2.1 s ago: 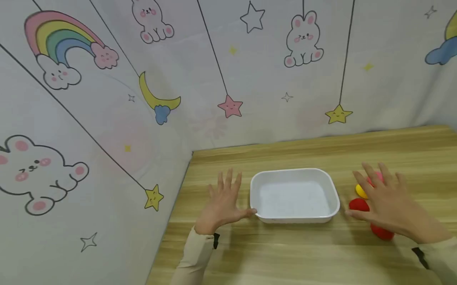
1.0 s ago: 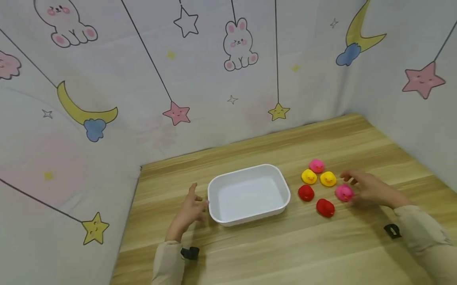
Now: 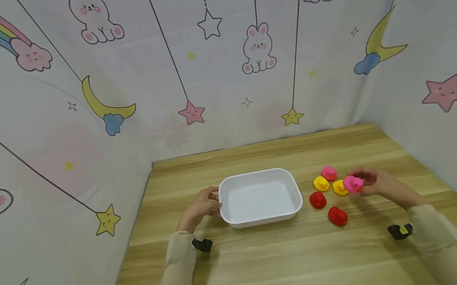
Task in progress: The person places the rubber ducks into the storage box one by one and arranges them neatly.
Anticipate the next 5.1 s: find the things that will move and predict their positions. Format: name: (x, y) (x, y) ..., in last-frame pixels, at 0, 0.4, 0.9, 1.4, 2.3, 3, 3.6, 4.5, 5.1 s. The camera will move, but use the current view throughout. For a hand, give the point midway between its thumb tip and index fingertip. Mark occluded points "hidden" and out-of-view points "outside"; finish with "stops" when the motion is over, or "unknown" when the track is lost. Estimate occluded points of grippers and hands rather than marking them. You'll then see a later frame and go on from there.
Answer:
pink rubber duck: (353, 184) (342, 172) (324, 167) (298, 163) (252, 165) (234, 185) (238, 195) stops
right hand: (344, 184) (331, 172) (315, 168) (292, 163) (246, 166) (229, 188) (234, 196) (232, 189) (256, 164)

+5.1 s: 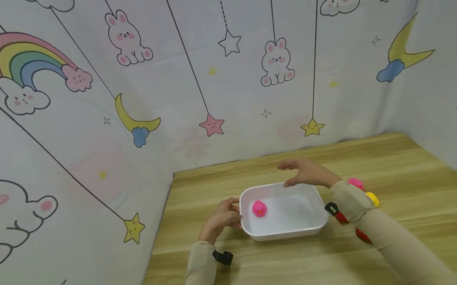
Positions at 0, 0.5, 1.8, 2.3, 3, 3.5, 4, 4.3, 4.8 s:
yellow rubber duck: (372, 199) (372, 199) (368, 200) (369, 190) (348, 170) (321, 166) (302, 171) (289, 178) (278, 187)
right hand: (276, 175) (324, 168) (357, 199) (359, 188) (340, 169) (314, 166) (296, 172) (284, 178) (271, 187)

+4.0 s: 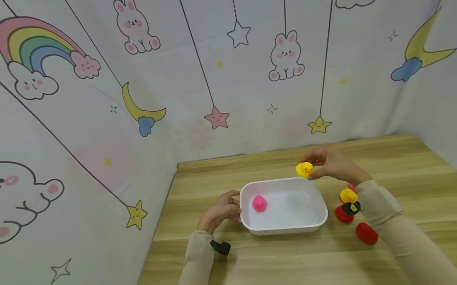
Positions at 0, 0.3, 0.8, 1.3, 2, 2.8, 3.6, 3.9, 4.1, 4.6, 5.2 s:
yellow rubber duck: (304, 169) (291, 175) (279, 183) (277, 192) (279, 200) stops
right hand: (298, 170) (286, 175) (273, 183) (271, 193) (273, 200) (281, 183) (327, 167) (343, 169) (350, 175) (350, 186) (349, 185)

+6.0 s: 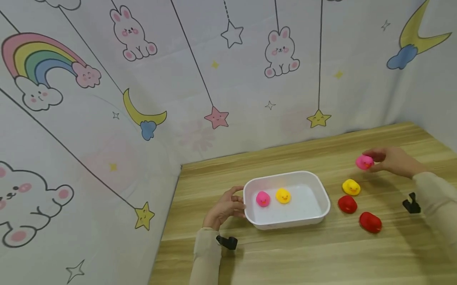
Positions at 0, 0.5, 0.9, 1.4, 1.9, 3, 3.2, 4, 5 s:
pink rubber duck: (365, 162) (347, 157) (331, 155) (312, 159) (295, 167) (301, 192) stops
right hand: (356, 162) (339, 158) (323, 156) (305, 159) (289, 170) (295, 191) (296, 191) (304, 179) (365, 205)

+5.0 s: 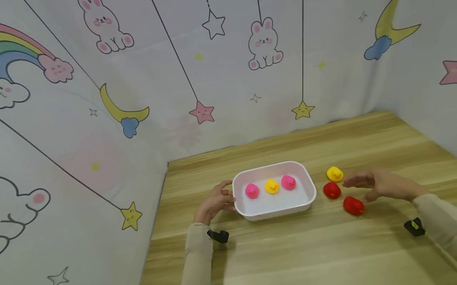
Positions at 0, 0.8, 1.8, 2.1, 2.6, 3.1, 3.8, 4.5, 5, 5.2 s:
red rubber duck: (353, 206) (353, 205) (344, 183) (335, 169) (301, 162) (282, 162) (258, 173) (254, 195) (255, 201) (255, 204)
right hand: (347, 190) (345, 202) (336, 181) (327, 170) (293, 163) (276, 162) (253, 176) (249, 197) (251, 202) (252, 204)

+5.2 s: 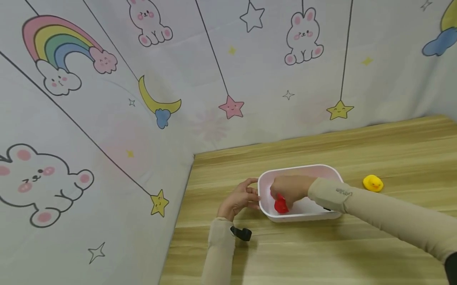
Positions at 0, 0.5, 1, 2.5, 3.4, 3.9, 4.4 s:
yellow rubber duck: (373, 183) (373, 183) (373, 183) (373, 183) (373, 182) (368, 176) (355, 171)
right hand: (277, 204) (277, 205) (278, 196) (359, 178) (361, 181) (356, 175) (342, 170)

